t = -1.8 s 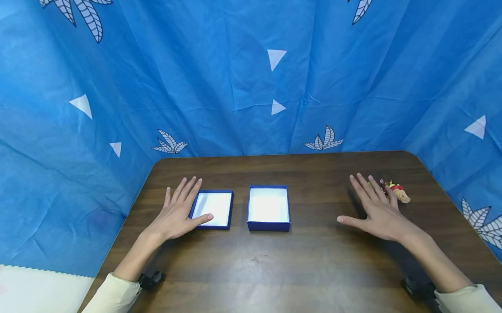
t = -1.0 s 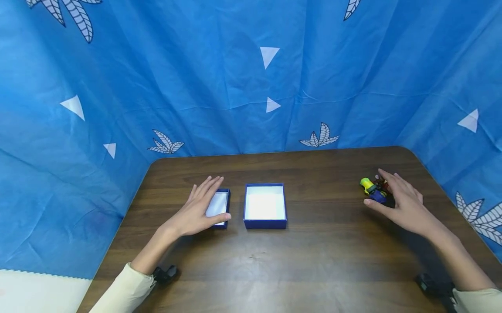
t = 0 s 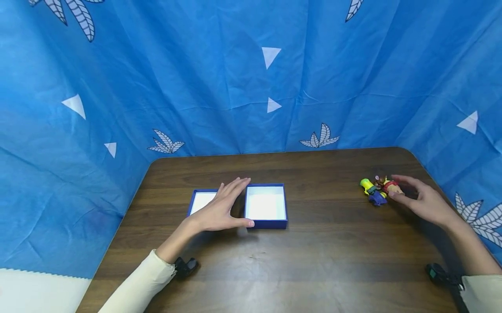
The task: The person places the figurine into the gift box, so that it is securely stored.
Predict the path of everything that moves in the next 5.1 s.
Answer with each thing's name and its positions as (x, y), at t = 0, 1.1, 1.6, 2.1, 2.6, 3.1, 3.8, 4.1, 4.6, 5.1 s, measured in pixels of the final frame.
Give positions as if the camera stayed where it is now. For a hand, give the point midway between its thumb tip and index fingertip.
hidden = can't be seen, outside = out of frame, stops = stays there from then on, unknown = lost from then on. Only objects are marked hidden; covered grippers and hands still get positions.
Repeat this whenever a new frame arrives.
red ice cream cone figurine: (392, 188) (393, 189) (395, 186) (400, 182) stops
right hand: (394, 185) (395, 187) (401, 187) (405, 182) (405, 183) (405, 176) (397, 178) (399, 177) (401, 178) (403, 179)

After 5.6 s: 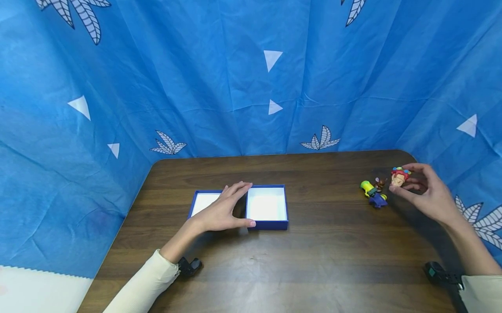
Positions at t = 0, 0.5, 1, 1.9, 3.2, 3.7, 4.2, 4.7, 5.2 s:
red ice cream cone figurine: (399, 177) (397, 177) (397, 176) (383, 176) (348, 187) (335, 188) (323, 190) (312, 190) (297, 190)
right hand: (402, 178) (402, 182) (402, 180) (390, 180) (353, 190) (339, 192) (326, 194) (315, 194) (300, 193)

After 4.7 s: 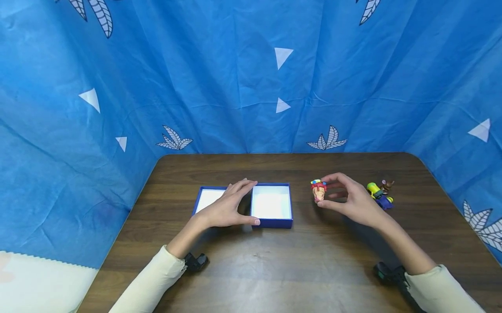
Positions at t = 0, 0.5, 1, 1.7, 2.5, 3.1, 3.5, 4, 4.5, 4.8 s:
red ice cream cone figurine: (318, 190) (304, 189) (287, 190) (268, 197) (260, 206) stops
right hand: (322, 194) (306, 192) (289, 194) (269, 199) (260, 209) (261, 212) (261, 212) (260, 210) (271, 200) (278, 195)

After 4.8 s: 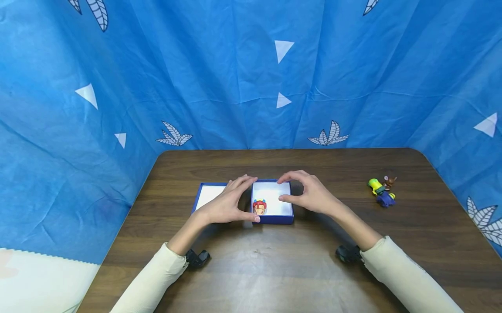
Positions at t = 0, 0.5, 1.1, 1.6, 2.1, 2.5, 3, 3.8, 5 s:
right hand: (279, 192) (292, 190) (310, 184) (321, 184) (330, 185) (337, 183) (349, 184) (377, 189) (393, 196)

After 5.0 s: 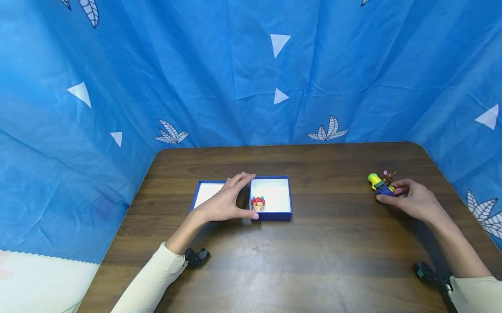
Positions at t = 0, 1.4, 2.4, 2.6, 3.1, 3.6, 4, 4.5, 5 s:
yellow and blue minion figurine: (385, 190) (396, 177) (395, 180) (394, 179) (389, 183) (387, 181) (385, 182) (383, 181) (378, 182)
right hand: (392, 191) (399, 178) (398, 184) (396, 180) (392, 184) (393, 183) (392, 183) (390, 184) (384, 184)

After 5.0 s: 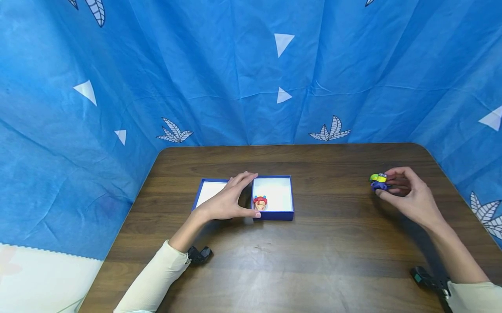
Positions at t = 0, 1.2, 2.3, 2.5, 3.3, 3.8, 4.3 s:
yellow and blue minion figurine: (380, 183) (365, 179) (345, 181) (342, 180) (328, 183) (321, 183) (315, 183)
right hand: (387, 184) (370, 181) (350, 183) (347, 183) (330, 184) (324, 184) (317, 183)

